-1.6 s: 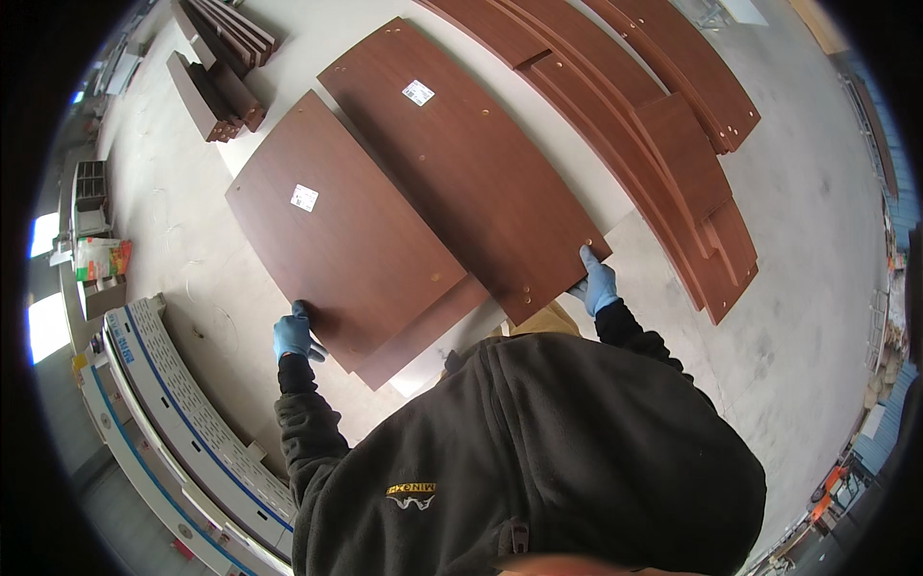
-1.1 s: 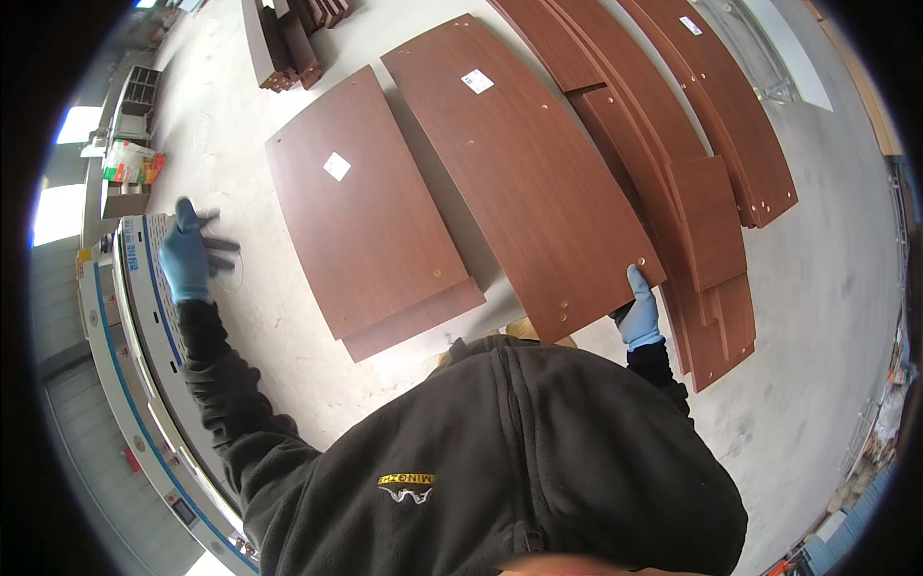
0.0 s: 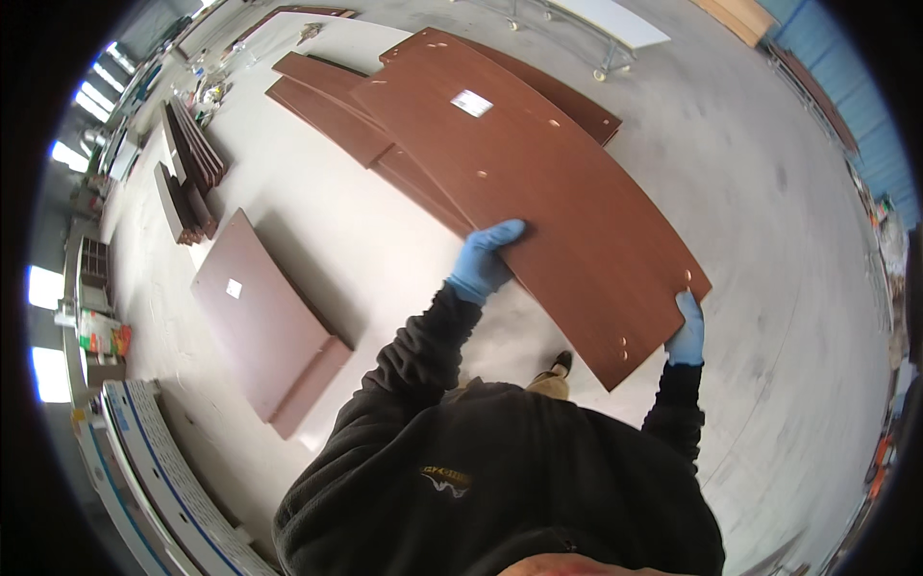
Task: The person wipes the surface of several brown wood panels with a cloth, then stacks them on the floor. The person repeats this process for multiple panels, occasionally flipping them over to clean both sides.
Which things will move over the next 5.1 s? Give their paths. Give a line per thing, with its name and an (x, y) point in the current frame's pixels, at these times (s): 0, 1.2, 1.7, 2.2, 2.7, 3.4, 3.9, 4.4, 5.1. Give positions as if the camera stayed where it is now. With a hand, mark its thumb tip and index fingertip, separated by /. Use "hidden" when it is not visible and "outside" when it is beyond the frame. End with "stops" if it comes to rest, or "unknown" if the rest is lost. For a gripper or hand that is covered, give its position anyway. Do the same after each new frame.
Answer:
brown drilled panel with white label: (541, 187) (652, 214) (648, 207) (663, 175) (669, 116) (576, 28) (507, 9) (428, 2) (350, 3)
left hand: (513, 226)/(527, 222) (665, 249)/(668, 245) (661, 245)/(663, 244) (706, 212)/(701, 208) (734, 158)/(718, 150) (646, 43)/(634, 43) outside outside outside
right hand: (681, 292)/(676, 274) (742, 284)/(731, 276) (737, 271)/(723, 269) (757, 254)/(739, 251) (747, 184)/(728, 188) (685, 70)/(676, 81) (597, 8)/(588, 19) outside outside

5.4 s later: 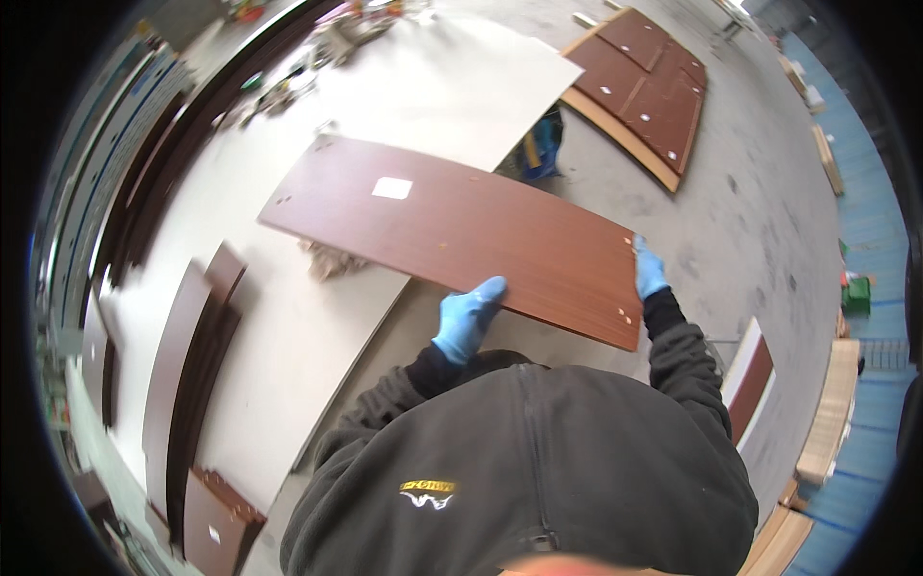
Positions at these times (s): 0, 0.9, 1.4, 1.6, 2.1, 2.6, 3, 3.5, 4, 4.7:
brown drilled panel with white label: (469, 230) (482, 118) (467, 134) (468, 130) (451, 106) stops
left hand: (498, 284)/(502, 279) (540, 114)/(545, 122) (503, 129)/(513, 135) (467, 162)/(479, 165) (374, 232)/(387, 227) (345, 351)/(355, 340) (277, 435)/(287, 424) (227, 503)/(231, 491) (172, 527)/(178, 525) (176, 524)/(184, 520)
right hand: (637, 236)/(628, 246) (574, 61)/(581, 77) (540, 50)/(550, 63) (540, 50)/(554, 55) (455, 88)/(457, 89) (349, 191)/(352, 186) (284, 270)/(282, 262) (235, 329)/(220, 319) (204, 389)/(187, 382) (196, 420)/(180, 412)

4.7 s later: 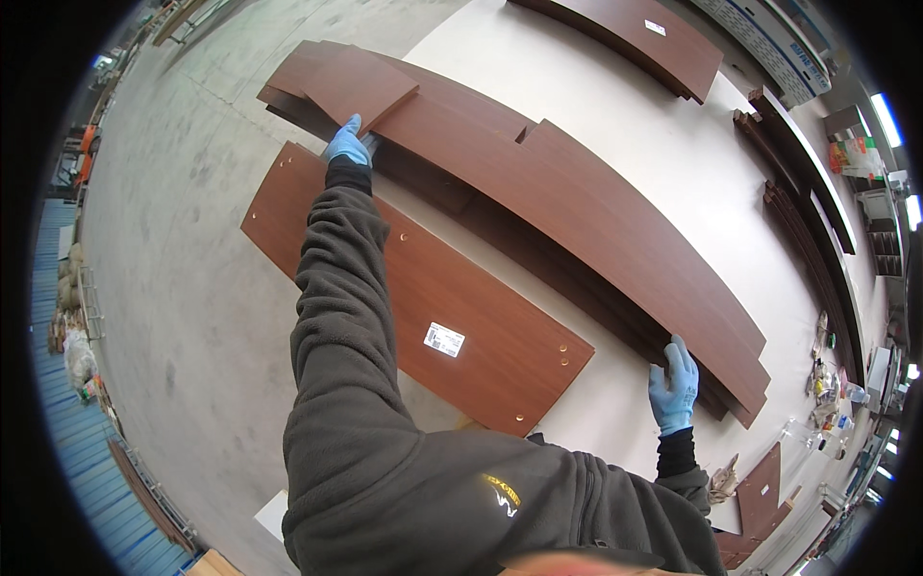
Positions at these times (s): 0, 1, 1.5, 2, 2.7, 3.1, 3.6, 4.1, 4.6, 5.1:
small brown rectangular panel: (361, 92) (371, 283) (363, 296) (367, 277) stops
bunch of long narrow brown boards: (534, 187) (534, 187) (534, 187) (534, 187) (534, 187) (534, 187) (520, 198) (518, 200) (514, 196) (566, 148)
left hand: (352, 117)/(359, 128) (384, 329)/(394, 316) (348, 327)/(359, 354) (350, 294)/(365, 313) (347, 246)/(347, 260) (372, 135)/(393, 153) (387, 145)/(402, 157) (368, 132)/(381, 149) (390, 117)/(393, 123) (443, 71)/(440, 74)
right hand: (657, 370)/(671, 346) (584, 390)/(609, 354) (566, 369)/(573, 360) (556, 364)/(571, 353) (576, 369)/(598, 365) (568, 264)/(624, 231) (563, 226)/(605, 186) (660, 316)/(674, 346) (650, 298)/(654, 316) (677, 252)/(679, 269)

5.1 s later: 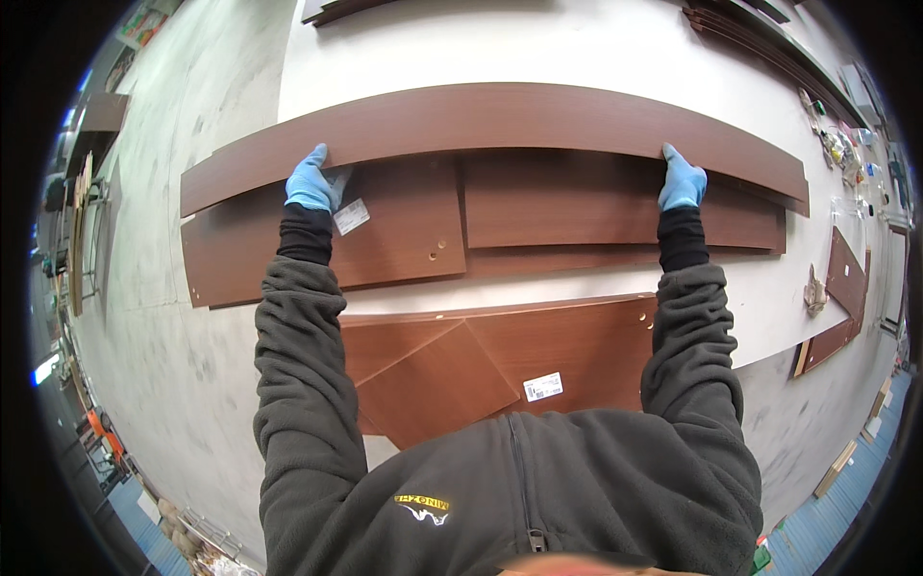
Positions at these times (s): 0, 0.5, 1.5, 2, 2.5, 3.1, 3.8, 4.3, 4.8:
bunch of long narrow brown boards: (490, 115) (500, 55) (499, 28) stops
plain brown medium-length panel: (627, 194) (627, 194) (626, 194) (626, 181) (630, 171) (401, 187) (361, 201) (338, 217) (368, 205)
left hand: (322, 147)/(322, 150) (337, 106)/(328, 100) (476, 133)/(434, 113) (494, 102)/(471, 110) (509, 64)/(493, 86) (188, 200)/(194, 224) (183, 224)/(181, 232) (191, 250)/(204, 259) (196, 253)/(197, 266)
right hand: (666, 143)/(675, 154) (638, 88)/(640, 86) (742, 220)/(765, 236) (745, 223)/(758, 242) (758, 227)/(747, 226) (564, 209)/(556, 208) (425, 244)/(430, 251) (480, 188)/(531, 162) (440, 274)/(458, 216)

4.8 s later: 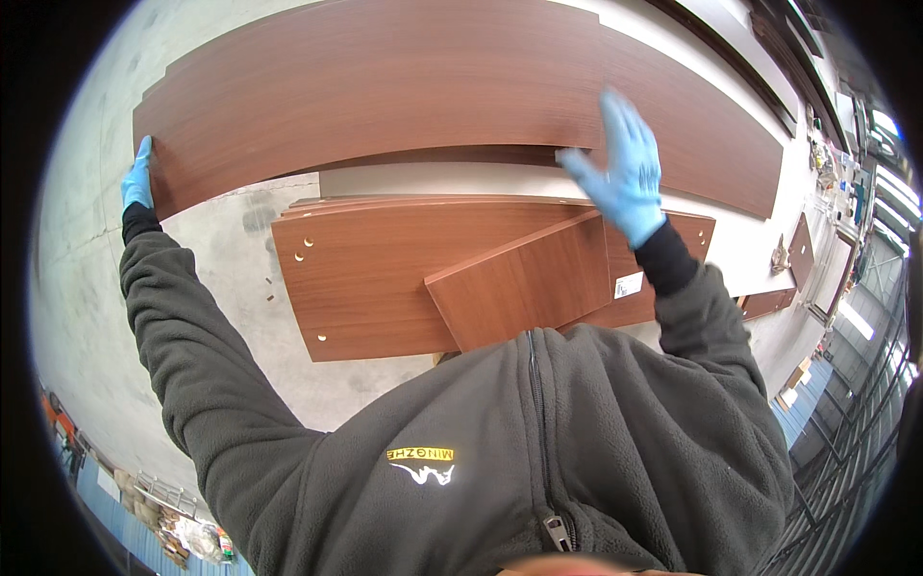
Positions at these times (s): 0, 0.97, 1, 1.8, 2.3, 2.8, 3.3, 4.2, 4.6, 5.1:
small brown rectangular panel: (522, 285) (493, 109) (489, 100) (503, 88) (578, 130) (635, 301) (652, 318) (706, 331) (743, 327) (743, 327)
plain brown medium-length panel: (375, 84) (345, 90) (344, 91) (323, 118) (332, 98) (450, 237) (461, 245) (576, 270) stops
brown drilled panel with white label: hidden hidden hidden (354, 29) outside (530, 187) (563, 196) (642, 233) hidden hidden
left hand: (148, 139)/(144, 162) (151, 140)/(146, 168) (149, 140)/(145, 169) (116, 156)/(124, 163) (81, 182)/(77, 173) (195, 257)/(203, 255) (237, 276)/(243, 299) (374, 186)/(326, 179) (733, 214)/(730, 185) (726, 190)/(726, 154)
right hand: (568, 157)/(606, 106) (595, 51)/(582, 53) (586, 39)/(575, 42) (582, 48)/(608, 57) (664, 76)/(673, 87) (701, 245)/(714, 244) (686, 265)/(697, 254) (695, 278)/(700, 253) (749, 264)/(751, 257) (775, 268)/(780, 273)

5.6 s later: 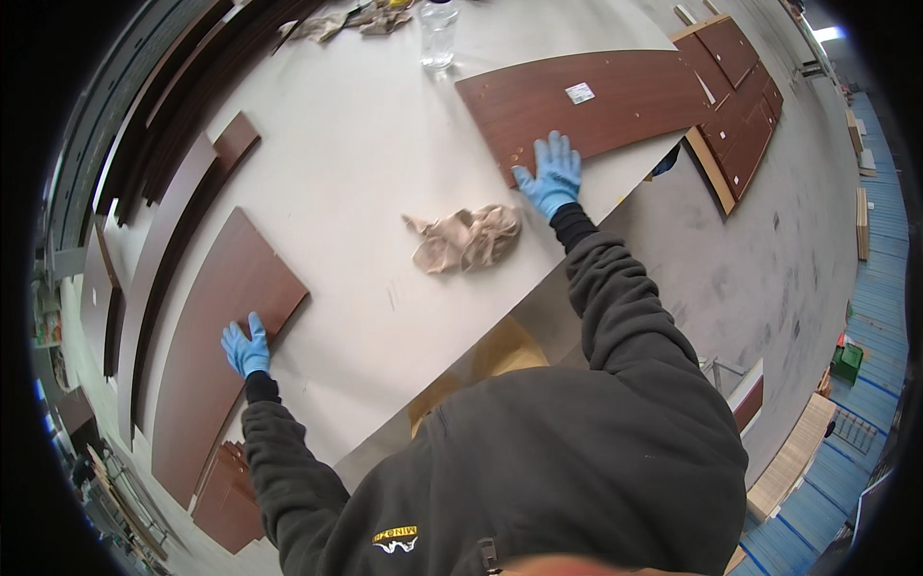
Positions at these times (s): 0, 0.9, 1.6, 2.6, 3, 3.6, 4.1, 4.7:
brown drilled panel with white label: (598, 104) (589, 107) (600, 118) (379, 268) (250, 291) (166, 279) (167, 274) (163, 267)
left hand: (260, 314)/(230, 318) (509, 142)/(457, 152) (491, 119)/(472, 151) (240, 376)/(242, 384) (177, 390)/(182, 401) (135, 361)/(138, 372) (135, 348)/(137, 357) (221, 341)/(193, 350)
right hand: (518, 170)/(541, 141) (688, 101)/(697, 103) (715, 109)/(715, 128) (623, 136)/(614, 149) (457, 120)/(462, 144) (242, 137)/(265, 143) (234, 144)/(258, 143) (260, 309)/(247, 270)

